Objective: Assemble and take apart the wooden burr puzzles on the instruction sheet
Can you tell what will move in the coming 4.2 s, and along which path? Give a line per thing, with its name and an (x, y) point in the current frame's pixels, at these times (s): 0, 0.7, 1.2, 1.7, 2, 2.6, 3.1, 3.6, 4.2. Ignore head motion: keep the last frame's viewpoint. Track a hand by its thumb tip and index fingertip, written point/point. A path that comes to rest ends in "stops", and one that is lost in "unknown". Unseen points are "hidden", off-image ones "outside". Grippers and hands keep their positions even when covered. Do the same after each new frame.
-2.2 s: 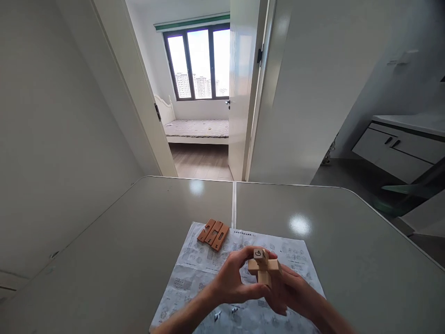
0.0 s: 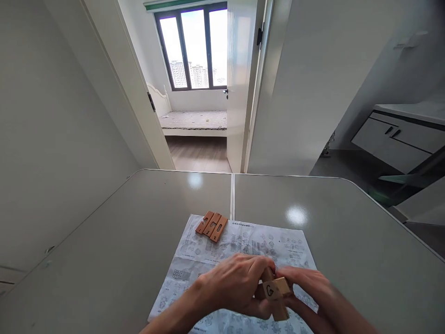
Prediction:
light wooden notched bar: (276, 299) (274, 283) (277, 284) (248, 234) (244, 239) (246, 235) stops
light wooden notched bar: (273, 289) (273, 279) (270, 278) (276, 266) (280, 258) (274, 263) (275, 267) (273, 277) (277, 284)
light wooden notched bar marked G: (274, 290) (275, 282) (280, 279) (284, 267) (287, 254) (272, 259) (276, 269) (274, 279) (277, 284)
left hand: (251, 296)/(254, 272) (271, 321)/(256, 252) (271, 318)/(258, 255) (235, 241)/(229, 221) (229, 246)/(224, 225) (250, 258)/(246, 269) (249, 269)/(245, 275) (254, 281)/(238, 278) (256, 285)/(243, 275)
right hand: (263, 294)/(252, 282) (263, 278)/(255, 269) (262, 277)/(252, 267) (264, 268)/(258, 259) (267, 259)/(261, 255) (260, 265)/(257, 271) (262, 275)/(261, 293) (261, 289)/(264, 313) (261, 293)/(263, 308)

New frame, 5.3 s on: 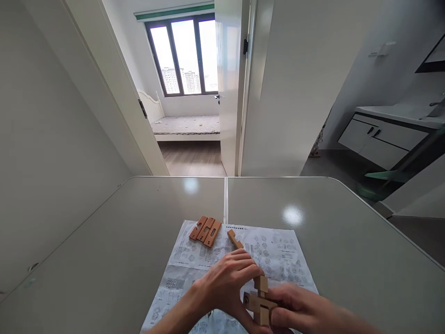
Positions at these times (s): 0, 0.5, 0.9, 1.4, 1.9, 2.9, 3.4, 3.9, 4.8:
light wooden notched bar: (262, 299) (258, 293) (258, 294) (260, 290) (262, 299) (267, 302) (266, 291) (265, 292) (256, 272)
light wooden notched bar marked G: (260, 302) (256, 298) (256, 298) (256, 294) (259, 303) (266, 305) (264, 294) (263, 292) (274, 276)
left hand: outside/(239, 283) outside/(234, 280) outside/(236, 279) (257, 327)/(239, 273) outside/(243, 278) outside/(243, 292) (261, 326)/(246, 280) (258, 323)/(247, 277) (247, 290)/(239, 252)
right hand: (248, 311)/(254, 327) (242, 304)/(251, 322) (245, 297)/(250, 322) (250, 278)/(241, 308) (248, 278)/(243, 314) (255, 312)/(243, 318) unknown

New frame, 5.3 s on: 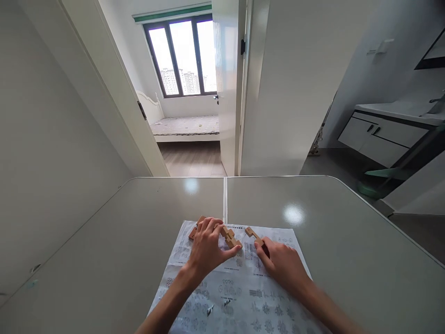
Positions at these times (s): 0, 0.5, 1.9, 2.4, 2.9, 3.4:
light wooden notched bar: (227, 238) (226, 240) (213, 237) stops
light wooden notched bar marked G: (255, 238) (242, 238) (225, 235) stops
left hand: (220, 242)/(211, 228) (216, 247)/(212, 227) (178, 210)/(178, 207) stops
right hand: (239, 240)/(244, 252) (226, 240)/(232, 246) (220, 242)/(220, 245) (225, 228)/(234, 239) (224, 233)/(242, 238) (225, 233)/(241, 238)

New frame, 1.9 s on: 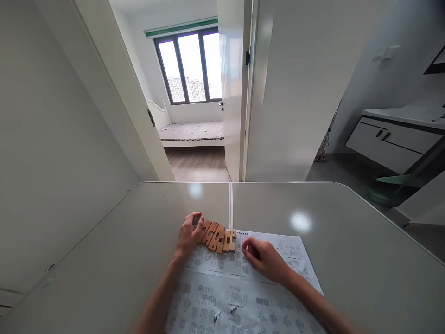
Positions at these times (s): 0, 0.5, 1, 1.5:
right hand: (227, 247)/(226, 250) (232, 233)/(240, 244) (231, 237)/(249, 244) (231, 238)/(247, 244)

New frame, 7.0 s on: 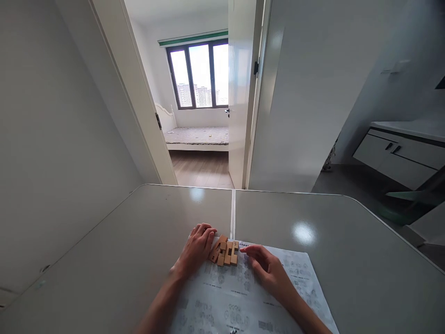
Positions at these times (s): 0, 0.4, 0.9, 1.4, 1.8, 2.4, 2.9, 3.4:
reddish-brown flat notched piece: hidden hidden (202, 237) (196, 233) stops
reddish-brown flat notched piece: hidden hidden (209, 239) (202, 235) (201, 233) (202, 235) stops
reddish-brown flat slotted piece: (218, 249) (220, 242) (216, 245) (208, 241) (206, 239) (207, 241) (205, 237) (204, 236)
left hand: (195, 229)/(201, 230) (200, 241)/(204, 232) (195, 238)/(190, 221) (188, 234)/(180, 223) (186, 233)/(178, 224) (187, 235)/(179, 226) (187, 232)/(182, 232) (185, 229)/(180, 235)
right hand: (231, 251)/(224, 247) (230, 254)/(223, 250) (230, 258)/(222, 251) (231, 253)/(224, 251) (230, 256)/(223, 254) stops

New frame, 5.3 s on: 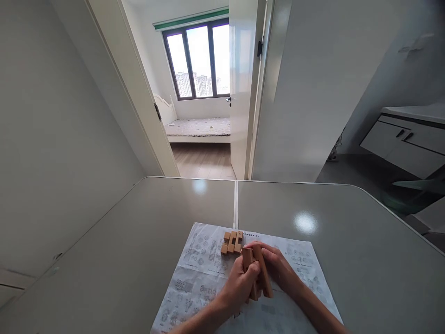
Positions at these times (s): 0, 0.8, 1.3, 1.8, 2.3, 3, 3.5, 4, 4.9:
light wooden notched bar: (232, 242) (232, 242) (232, 242) (232, 242) (227, 240) (219, 236) (210, 233) stops
light wooden notched bar: (225, 243) (225, 243) (225, 243) (225, 243) (223, 243) (214, 236) (204, 234) stops
light wooden notched bar marked G: (238, 242) (238, 242) (238, 242) (238, 242) hidden hidden (217, 227) (216, 232) (216, 232)
reddish-brown flat notched piece: (249, 270) (250, 269) (251, 268) (242, 260) (235, 255) (230, 252) (221, 243) (232, 252) (234, 250)
reddish-brown flat notched piece: (256, 283) (258, 278) (258, 282) (248, 274) (240, 260) (237, 260) (230, 254) (240, 261) (245, 261)
reddish-brown flat slotted piece: (263, 272) (264, 271) (267, 273) (275, 253) stops
left hand: (243, 255)/(240, 264) (243, 255)/(243, 262) (245, 254)/(244, 261) (234, 244)/(239, 241) (227, 237)/(223, 225) (222, 235)/(219, 224) (214, 230)/(208, 223) (224, 235)/(223, 234) (226, 234)/(225, 236)
right hand: (242, 242)/(227, 245) (238, 244)/(226, 246) (239, 241)/(227, 248) (257, 223)/(251, 237) stops

